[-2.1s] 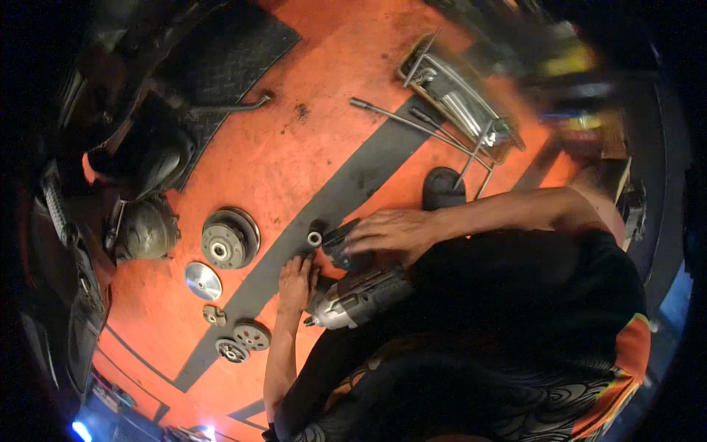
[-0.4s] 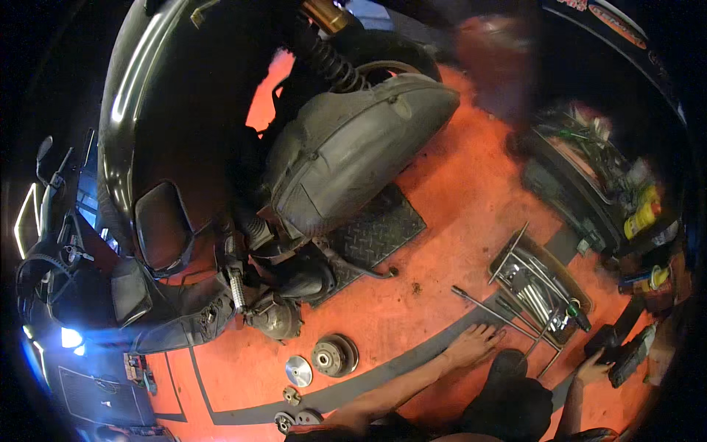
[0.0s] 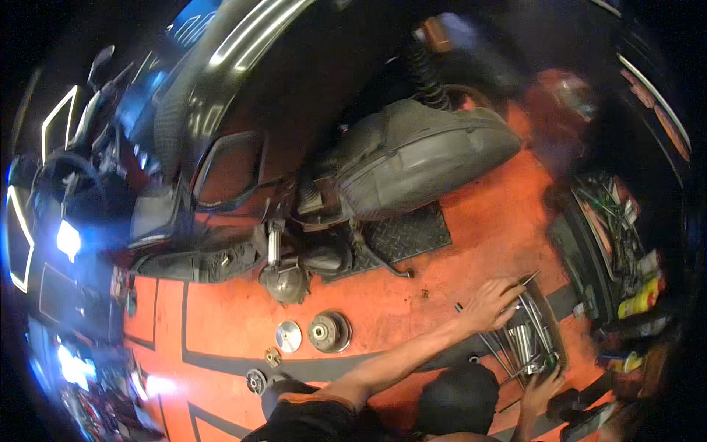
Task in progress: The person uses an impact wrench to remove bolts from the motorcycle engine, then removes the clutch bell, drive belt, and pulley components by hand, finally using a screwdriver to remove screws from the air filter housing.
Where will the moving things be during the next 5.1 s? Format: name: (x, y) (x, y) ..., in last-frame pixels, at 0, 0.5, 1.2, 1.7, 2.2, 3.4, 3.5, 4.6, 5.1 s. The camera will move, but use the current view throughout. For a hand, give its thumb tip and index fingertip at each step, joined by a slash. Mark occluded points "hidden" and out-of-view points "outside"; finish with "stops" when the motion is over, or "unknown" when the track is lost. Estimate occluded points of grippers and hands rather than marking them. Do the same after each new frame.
long green-handled screwdriver: (548, 360) (544, 363) (432, 268) (434, 282) (441, 278) (441, 273) (443, 272) (447, 270) (462, 272)
left hand: (512, 307)/(521, 289) (484, 243)/(484, 237) (413, 180)/(412, 153) (434, 190)/(420, 164) (433, 191)/(417, 169) (417, 145)/(414, 130) (417, 144)/(416, 130) (444, 191)/(451, 193) (450, 190)/(453, 194)
right hand: (541, 374)/(563, 366) (547, 373)/(558, 369) (469, 309)/(488, 279) (456, 311)/(474, 289) (457, 305)/(475, 282) (482, 294)/(456, 289) (480, 292)/(458, 288) (475, 308)/(472, 299) (475, 321)/(495, 302)

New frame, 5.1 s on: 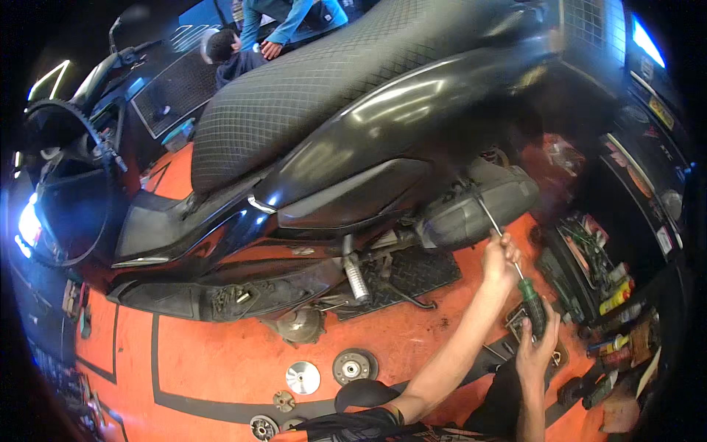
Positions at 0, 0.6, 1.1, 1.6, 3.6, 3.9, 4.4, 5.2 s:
long green-handled screwdriver: (525, 284) (522, 283) (522, 284) (524, 285) (548, 287) (546, 270) (539, 268) (539, 271)
left hand: (494, 230)/(499, 233) (480, 222)/(497, 228) (477, 219)/(489, 225) (477, 220)/(489, 223) (477, 210)/(471, 199) (483, 217)/(478, 207) (504, 174)/(502, 168) (503, 177)/(500, 168)
right hand: (532, 318)/(541, 303) (535, 314)/(542, 304) (543, 311)/(550, 299) (536, 318)/(545, 305) (550, 313)/(561, 297) (549, 295)/(556, 281) (541, 293)/(547, 280) (541, 295)/(546, 283)

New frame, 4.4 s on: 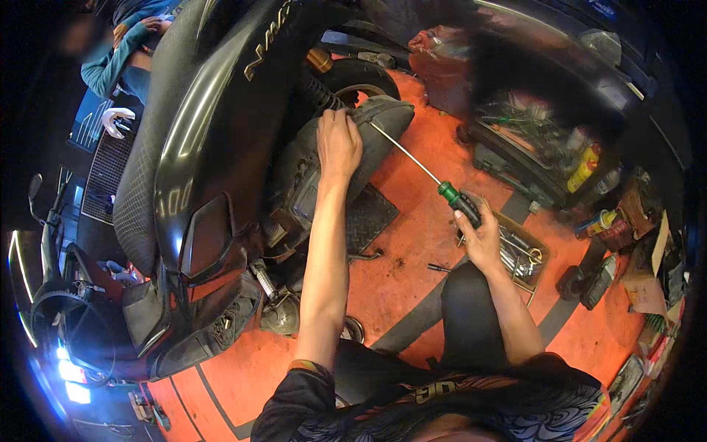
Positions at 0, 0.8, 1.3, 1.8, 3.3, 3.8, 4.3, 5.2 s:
long green-handled screwdriver: (444, 188) (446, 190) (443, 193) (450, 185) (458, 183) (458, 187) (458, 192) (455, 193)
left hand: (348, 118)/(346, 112) (354, 119)/(350, 110) (358, 121)/(353, 114) stops
right hand: (457, 214)/(463, 195) (458, 216)/(463, 198) (467, 203)/(455, 196) (460, 203)/(457, 177) (465, 199)/(480, 177) (474, 195)/(483, 180) (479, 198)/(471, 204) (478, 197)/(468, 207)

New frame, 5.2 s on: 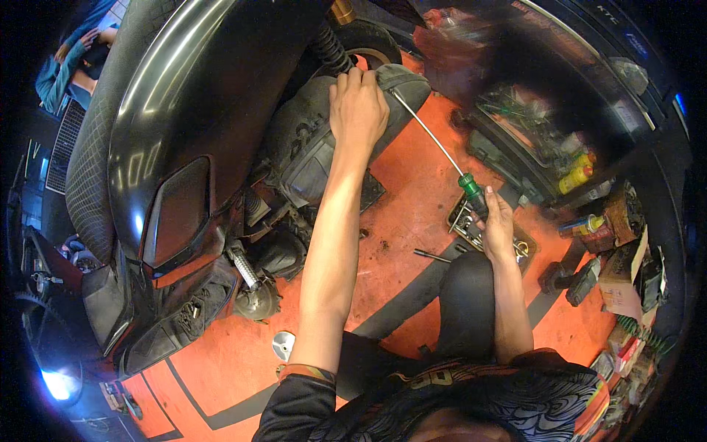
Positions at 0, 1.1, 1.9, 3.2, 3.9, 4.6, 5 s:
long green-handled screwdriver: (465, 179) (481, 168) (468, 179) (461, 182) (472, 182) (464, 158) (463, 158)
left hand: (376, 84)/(372, 74) (376, 85)/(371, 76) (375, 83)/(371, 74) (371, 87)/(366, 76) (388, 101)/(378, 90) (385, 97)/(374, 95) (384, 98)/(376, 97)
right hand: (490, 187)/(476, 196) (497, 184)/(503, 167) (492, 194)/(498, 182) (487, 195)/(483, 184) (491, 197)/(477, 198) (480, 171)/(470, 171) (480, 171)/(470, 171)

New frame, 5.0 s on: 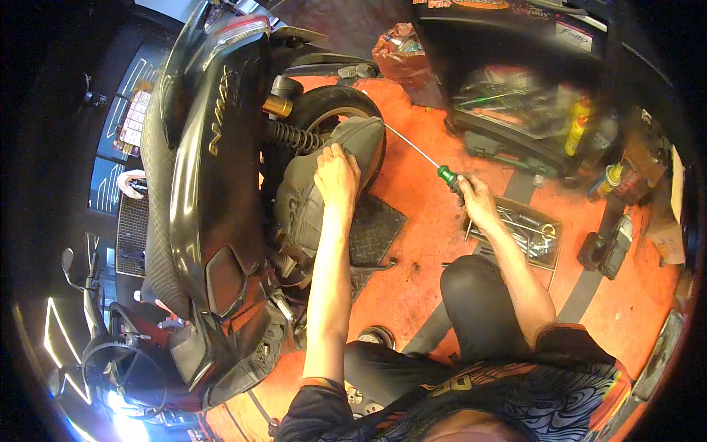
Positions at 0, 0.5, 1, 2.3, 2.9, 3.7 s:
long green-handled screwdriver: (442, 171) (443, 169) (444, 170) (452, 161) (462, 158) (464, 158)
left hand: (347, 154)/(339, 156) (350, 154)/(339, 153) (350, 155)/(342, 154) (331, 142)/(314, 146) (350, 147)/(331, 142) (349, 146)/(331, 140)
right hand: (460, 177)/(455, 179) (460, 176)/(457, 176) (460, 176)/(457, 177) (471, 158)/(458, 166) (479, 151)/(474, 158) (486, 158)/(482, 155)

